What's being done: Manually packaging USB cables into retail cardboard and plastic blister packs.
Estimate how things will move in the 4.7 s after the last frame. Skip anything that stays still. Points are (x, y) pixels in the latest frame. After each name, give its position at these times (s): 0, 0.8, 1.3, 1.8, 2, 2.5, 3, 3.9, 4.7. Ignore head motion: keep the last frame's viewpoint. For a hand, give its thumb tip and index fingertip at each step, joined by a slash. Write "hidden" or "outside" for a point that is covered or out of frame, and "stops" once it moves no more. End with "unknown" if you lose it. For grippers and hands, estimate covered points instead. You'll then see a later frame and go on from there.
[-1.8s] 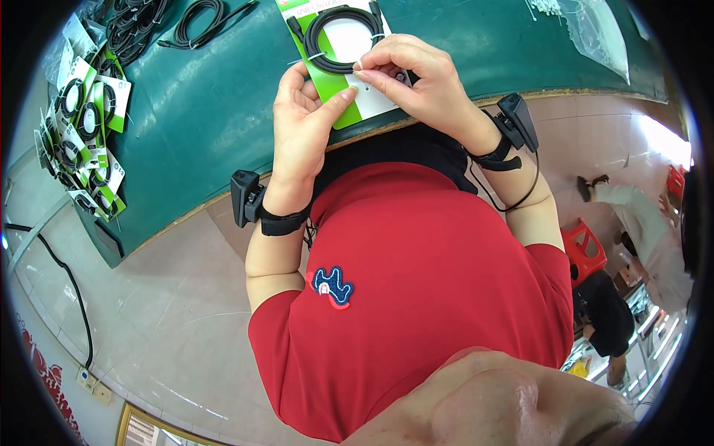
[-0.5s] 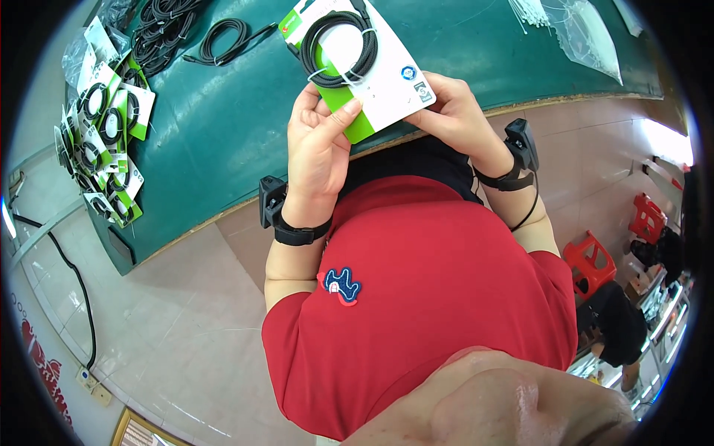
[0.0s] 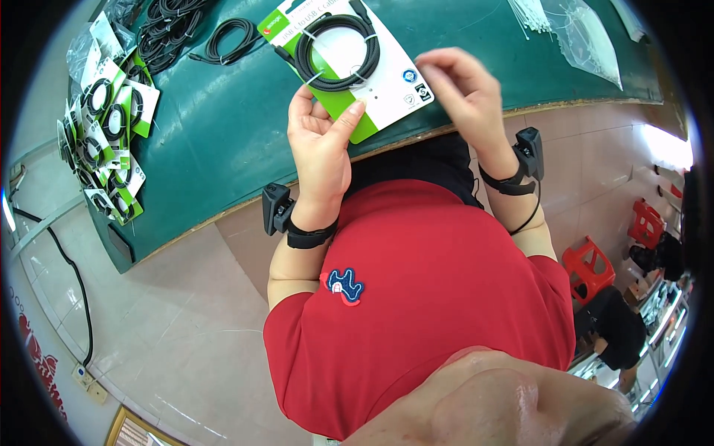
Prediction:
white zip tie: (363, 81) (335, 77) (350, 64) (395, 95) (396, 103) (384, 96) (366, 80) (388, 93) (378, 74)
left hand: (360, 105)/(327, 73) (363, 116)/(332, 82) (373, 113)/(340, 81) (356, 102)/(326, 75) (356, 101)/(320, 73) (358, 96)/(321, 69) (355, 94)/(320, 68) (361, 106)/(330, 78) (360, 102)/(329, 74)
right hand: (424, 80)/(421, 61) (373, 116)/(365, 101) (362, 76)/(360, 63) (379, 84)/(374, 82) (385, 99)/(383, 95) (379, 91)/(377, 87) (383, 84)/(383, 78) (394, 100)/(393, 97) (386, 83)/(381, 77)

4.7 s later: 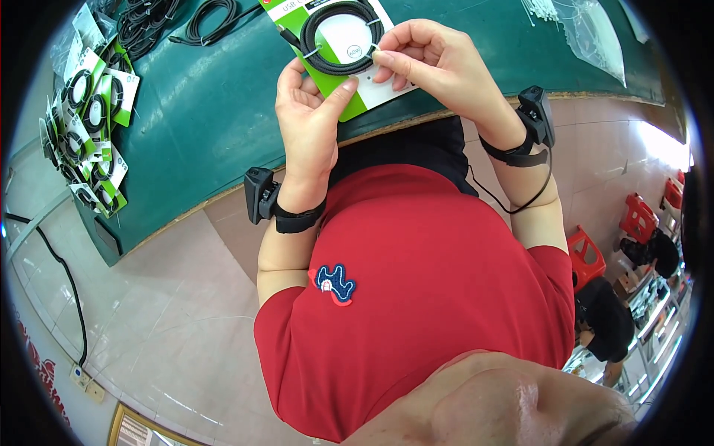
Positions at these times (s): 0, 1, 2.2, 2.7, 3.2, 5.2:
white zip tie: (374, 51) (369, 59) (380, 55) (380, 56) (376, 65) (349, 84)
left hand: (352, 81)/(319, 51) (347, 76)/(312, 50) (356, 78)/(322, 49) (359, 77)/(327, 49) (359, 83)/(333, 53) (312, 93)/(327, 51)
right hand: (382, 61)/(377, 54) (385, 76)/(383, 67) (393, 71)/(393, 59) (391, 72)/(393, 63) (390, 80)/(392, 74) (381, 92)/(380, 77)

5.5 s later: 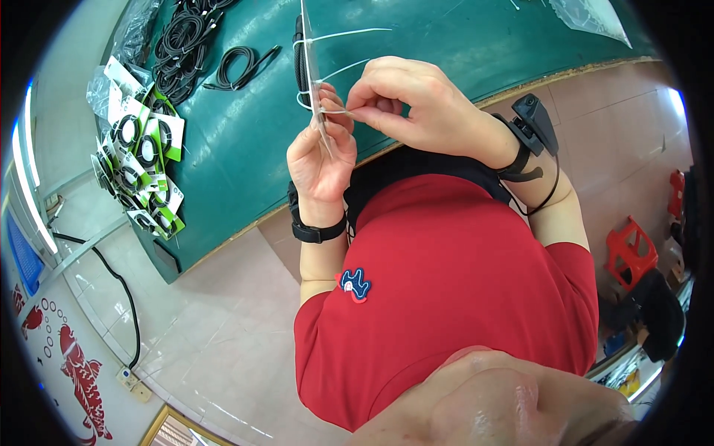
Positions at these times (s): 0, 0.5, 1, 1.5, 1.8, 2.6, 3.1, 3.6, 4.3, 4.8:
green and white retail card with coiled black USB cable: (309, 69) (301, 70) (326, 67) (343, 77) (345, 77) (339, 78) (341, 77) (343, 76) (347, 79) (325, 72)
white zip tie: (335, 111) (347, 92) (368, 89) (374, 83) (375, 87) (370, 81) (369, 85) (373, 92) (360, 98) (356, 121)
left hand: (311, 124)/(321, 83) (338, 106)/(301, 89) (355, 105)/(319, 85) (364, 110)/(337, 90) (365, 110)/(341, 91) (362, 108)/(338, 90) (361, 106)/(337, 89) (362, 106)/(338, 90) (364, 107)/(344, 85) (332, 108)/(338, 86)
right hand: (360, 111)/(358, 104) (371, 87)/(370, 77) (374, 94)/(373, 88) (379, 81)/(375, 77) (377, 85)/(373, 78) (381, 88)/(377, 79) (379, 92)/(376, 84) (388, 98)/(384, 92) (377, 100)/(368, 91) (382, 123)/(368, 125)

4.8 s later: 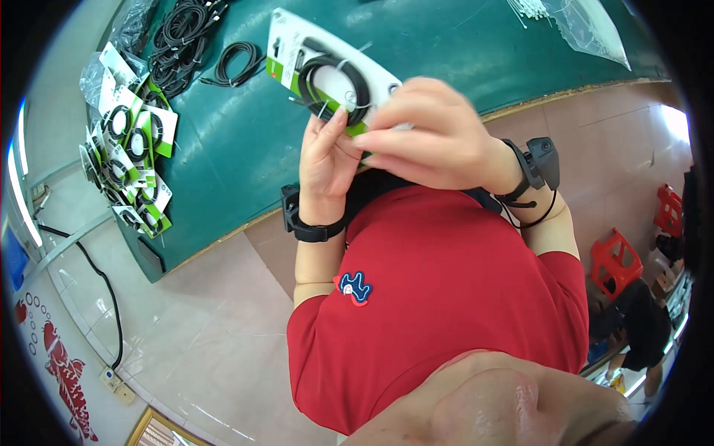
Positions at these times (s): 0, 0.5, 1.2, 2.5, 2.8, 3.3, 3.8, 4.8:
green and white retail card with coiled black USB cable: (332, 76) (292, 173) (303, 172) (366, 172) (394, 175) (398, 188) (423, 205) hidden
white zip tie: (365, 129) (362, 158) (380, 168) (447, 132) (455, 95) (441, 89) (434, 70) (418, 84)
left hand: (337, 113)/(343, 91) (292, 146)/(314, 154) (306, 153)/(324, 153) (367, 163)/(355, 138) (387, 156)/(372, 134) (391, 161)/(379, 145) (408, 179)/(401, 153) unknown
right hand: (393, 133)/(381, 135) (387, 159)/(380, 150) (400, 170)/(394, 162) (444, 94)/(432, 88) (469, 66)/(453, 55) (451, 54)/(436, 45) (438, 24)/(440, 21) (440, 46)/(429, 39)

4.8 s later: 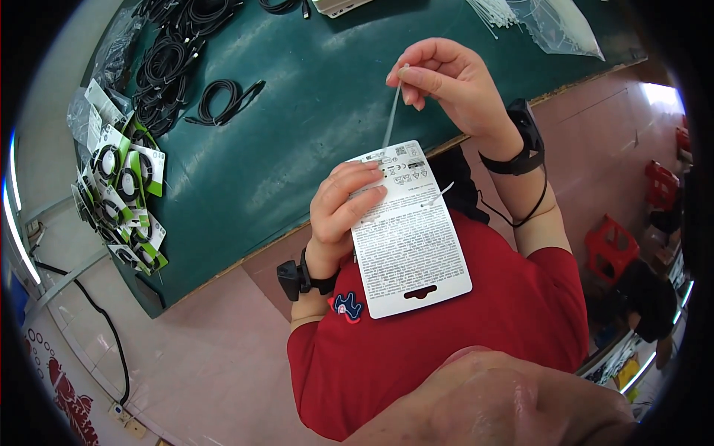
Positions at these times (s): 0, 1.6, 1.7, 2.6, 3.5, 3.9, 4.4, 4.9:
green and white retail card with coiled black USB cable: hidden (407, 232) (407, 232) (393, 234) (330, 199) (299, 159) (300, 176) (313, 125)
white zip tie: (393, 111) hidden hidden (389, 124) hidden hidden (359, 170) hidden

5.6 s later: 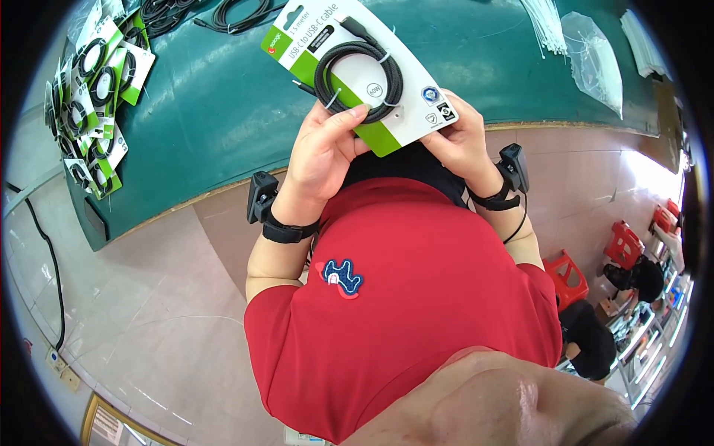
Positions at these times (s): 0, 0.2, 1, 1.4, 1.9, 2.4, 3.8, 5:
green and white retail card with coiled black USB cable: (357, 76) (365, 76) (284, 47) (288, 41) (388, 74) (325, 45) (327, 64) (330, 64)
white zip tie: hidden hidden (322, 87) (335, 94) (360, 106) (381, 117) (371, 75) (369, 80)
left hand: (359, 108)/(365, 84) (362, 107)/(367, 83) (306, 93)/(290, 67) (303, 84)/(289, 65) (328, 100)/(317, 72) (335, 93)/(321, 65) (333, 84)/(337, 69) (336, 82)/(336, 71)
right hand: (416, 124)/(412, 99) (416, 122)/(410, 96) (333, 88)/(332, 80) (363, 117)/(363, 107) (383, 63)/(363, 87) (375, 112)/(372, 108) (387, 84)/(388, 79) (384, 89)/(385, 85)

